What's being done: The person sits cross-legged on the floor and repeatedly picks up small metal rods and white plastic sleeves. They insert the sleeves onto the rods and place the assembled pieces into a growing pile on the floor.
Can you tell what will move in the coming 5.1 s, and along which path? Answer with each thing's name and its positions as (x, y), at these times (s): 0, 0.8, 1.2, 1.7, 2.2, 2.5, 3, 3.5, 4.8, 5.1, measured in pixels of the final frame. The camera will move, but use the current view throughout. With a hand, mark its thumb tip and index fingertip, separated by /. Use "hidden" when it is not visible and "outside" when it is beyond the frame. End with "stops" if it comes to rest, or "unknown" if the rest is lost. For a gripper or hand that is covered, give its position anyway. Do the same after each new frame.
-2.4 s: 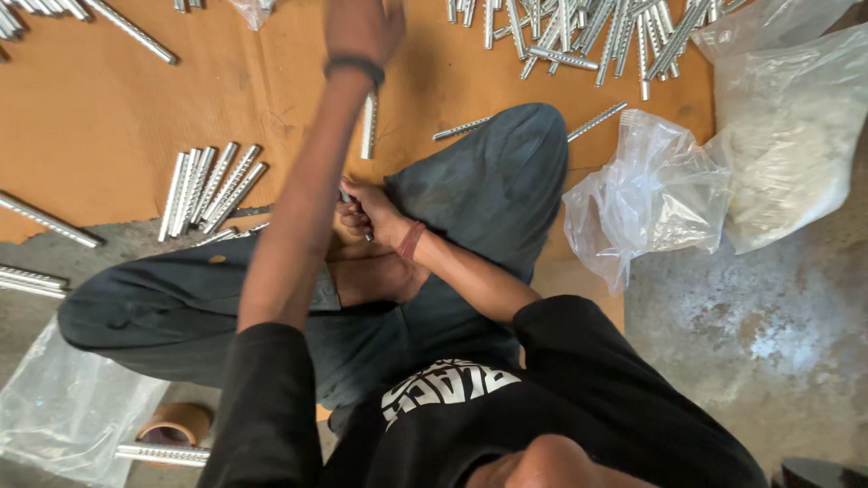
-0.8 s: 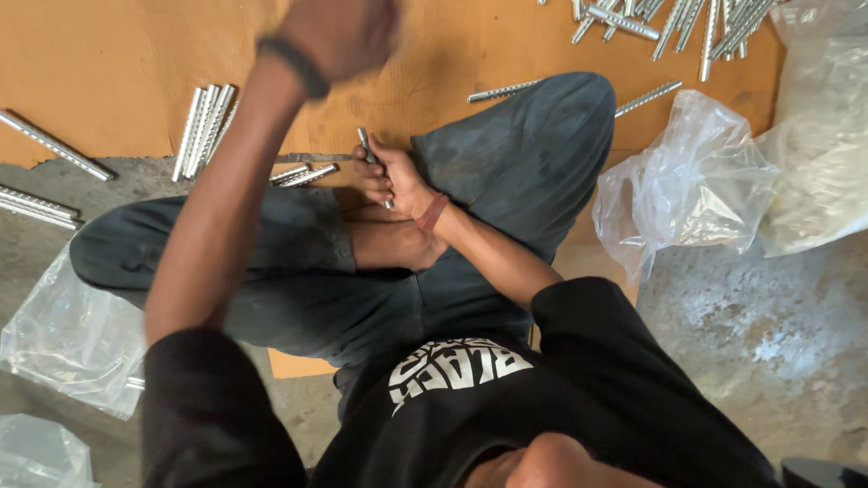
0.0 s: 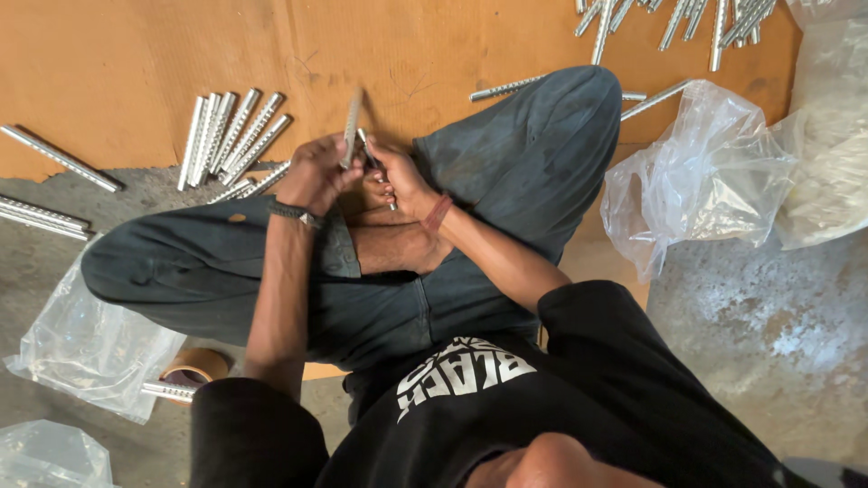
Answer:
short steel hand tool: (376, 168) (368, 160) (376, 162) (378, 172) (373, 164) (374, 158) (362, 161) (359, 149) (365, 154) (363, 158)
patterned silver metal rod: (351, 129) (289, 104) (298, 107) (291, 79) hidden hidden hidden hidden hidden hidden
patterned silver metal rod: (256, 149) (256, 149) (256, 149) (256, 149) (256, 149) (263, 126) (275, 88) (268, 104) hidden hidden
patterned silver metal rod: (252, 131) (252, 131) (252, 131) (252, 131) (252, 131) hidden hidden hidden hidden (253, 113)
left hand: (339, 140)/(352, 136) (286, 85)/(317, 108) (294, 93)/(325, 113) (295, 68)/(312, 89) (344, 12)/(319, 4) (273, 139)/(269, 111) (228, 59)/(251, 64) (223, 80)/(244, 82) (275, 11)/outside (261, 115)/(243, 97)
right hand: (372, 139)/(365, 164) (356, 150)/(368, 162) (361, 150)/(369, 148) (370, 142)/(376, 170) (365, 133)/(364, 159) (366, 135)/(360, 151) (356, 144)/(336, 137) (348, 151)/(348, 155) (364, 138)/(356, 156) (360, 140)/(354, 161)

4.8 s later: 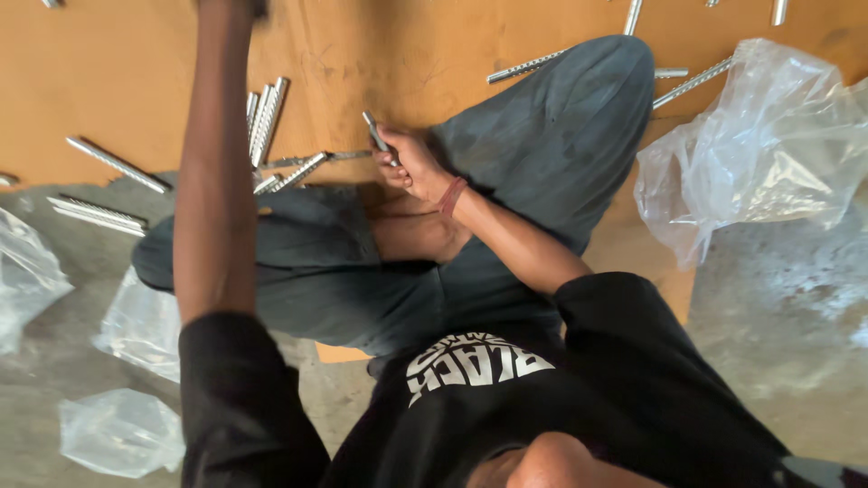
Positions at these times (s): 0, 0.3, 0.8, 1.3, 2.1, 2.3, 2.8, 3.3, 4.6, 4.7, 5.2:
short steel hand tool: (384, 145) (382, 149) (379, 125) (377, 150) (389, 128) (386, 129) (380, 137) (368, 134) (385, 152) (388, 149) (391, 145)
patterned silver metal rod: hidden (279, 111) (311, 125) (305, 134) (305, 15) hidden hidden hidden hidden hidden hidden
patterned silver metal rod: (270, 122) (270, 122) (270, 122) (270, 122) (263, 119) (262, 119) (259, 118) (302, 99) hidden hidden hidden
left hand: (290, 9)/outside (288, 111)/(270, 95) (338, 123)/(344, 107) (355, 138)/(341, 141) (340, 17)/(304, 23) (337, 42)/(314, 44) (279, 95)/(262, 85) (259, 77)/(269, 70) unknown
right hand: (382, 129)/(376, 147) (378, 131)/(373, 152) (374, 127)/(383, 134) (371, 154)/(377, 146) (387, 127)/(394, 143) (383, 129)/(393, 147) (377, 136)/(386, 156) (366, 139)/(379, 148) (379, 127)/(381, 150) (381, 126)/(380, 150) (385, 118)/(381, 143)

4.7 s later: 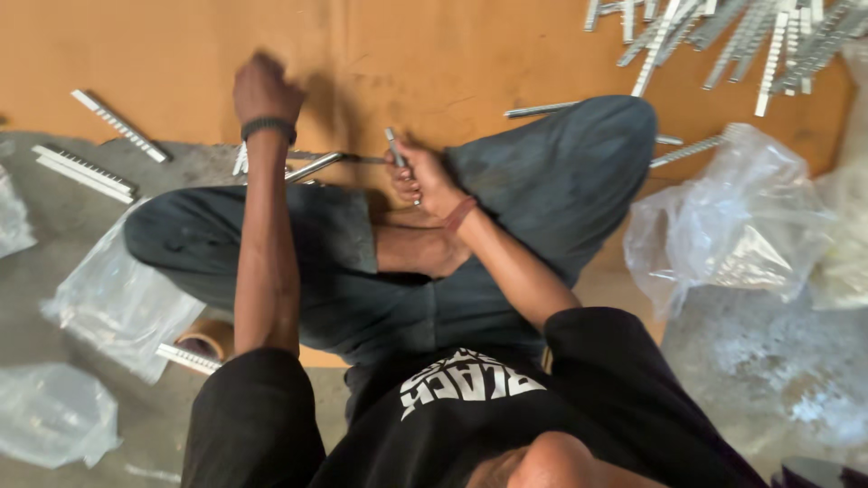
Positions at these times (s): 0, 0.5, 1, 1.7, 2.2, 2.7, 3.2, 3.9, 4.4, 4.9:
short steel hand tool: (401, 163) (406, 160) (382, 147) (410, 117) (411, 141) (415, 168) (416, 158) (393, 151) (397, 175) (403, 163)
patterned silver metal rod: (269, 128) (272, 123) (310, 93) (349, 98) (348, 106) (388, 18) hidden hidden hidden hidden
patterned silver metal rod: (273, 130) (273, 130) (273, 130) (273, 130) (273, 130) (273, 130) (273, 130) (335, 96) (349, 72) hidden
patterned silver metal rod: (253, 139) (253, 139) (253, 139) (253, 139) (253, 139) (253, 139) (253, 139) (253, 139) (253, 139) (268, 116)
left hand: (306, 71)/(288, 63) (300, 102)/(281, 100) (286, 68)/(302, 67) (372, 81)/(368, 104) (389, 111)/(375, 121) (430, 46)/(401, 43) unknown
right hand: (399, 140)/(394, 162) (404, 133)/(396, 156) (378, 151)/(384, 170) (407, 125)/(411, 126) (408, 145)/(416, 136) (411, 146)/(405, 168) (412, 132)/(406, 156) (391, 147)/(395, 163) (399, 152)/(391, 176) (404, 139)/(394, 159)

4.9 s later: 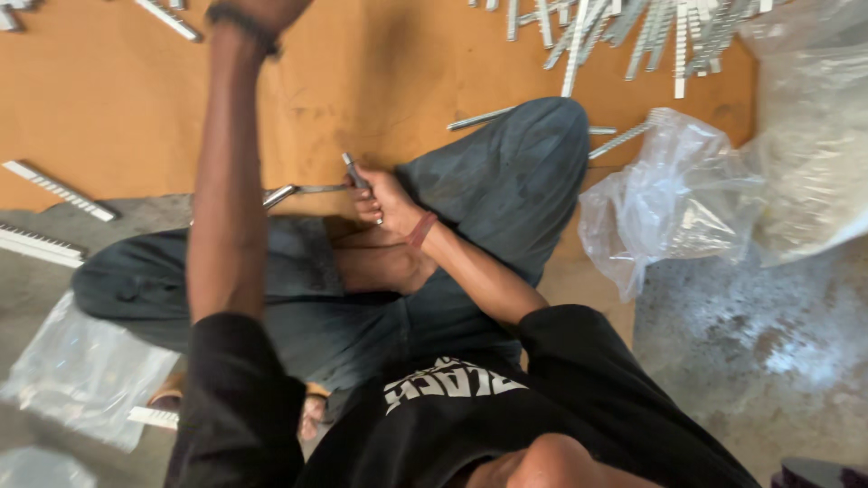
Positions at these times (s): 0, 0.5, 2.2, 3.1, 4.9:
short steel hand tool: (362, 186) (365, 184) (359, 193) (344, 188) (372, 184)
patterned silver metal rod: (224, 163) (231, 140) hidden hidden hidden
patterned silver metal rod: (273, 199) (273, 199) (273, 199) (281, 140) hidden
left hand: (290, 51)/(279, 31) (240, 120)/(237, 117) unknown
right hand: (359, 163)/(352, 184) (359, 163)/(354, 184) (355, 170)/(348, 191) (340, 188)/(348, 200) (370, 160)/(364, 184)

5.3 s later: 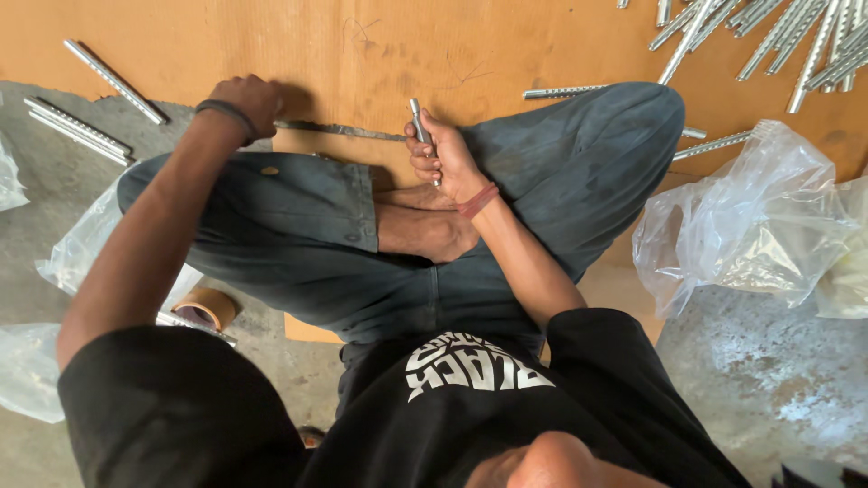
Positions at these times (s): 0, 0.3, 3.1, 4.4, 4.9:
short steel hand tool: (425, 138) (411, 116) (422, 138) (425, 137) (428, 79)
patterned silver metal rod: (251, 131) (320, 91) hidden hidden hidden
bunch of silver metal rods: hidden hidden outside (337, 58) (362, 97)
left hand: (280, 110)/(278, 98) (358, 99)/(363, 83) outside unknown
right hand: (425, 109)/(413, 135) (413, 118)/(410, 140) (421, 110)/(411, 132) (425, 112)/(414, 132) (400, 82)/(418, 79)

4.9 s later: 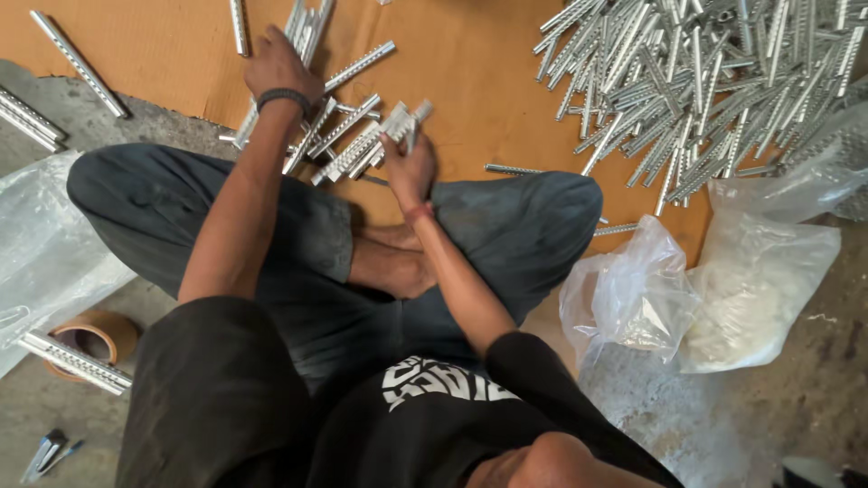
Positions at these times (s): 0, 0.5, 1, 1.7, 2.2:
short steel hand tool: (410, 140) (410, 134) (433, 171) (408, 155) (411, 158)
bunch of silver metal rods: (292, 61) (320, 83) (313, 83) stops
patterned silver metal rod: hidden hidden (277, 41) (353, 73) (363, 100)
left hand: (310, 72)/(270, 28) (333, 106)/(261, 60) (287, 40)/(276, 35) (366, 69)/(379, 71) (404, 145)/(397, 141)
right hand: (385, 137)/(400, 138) (387, 131)/(391, 120) (422, 168)/(419, 155) (404, 159)/(398, 150) (410, 164)/(412, 150)

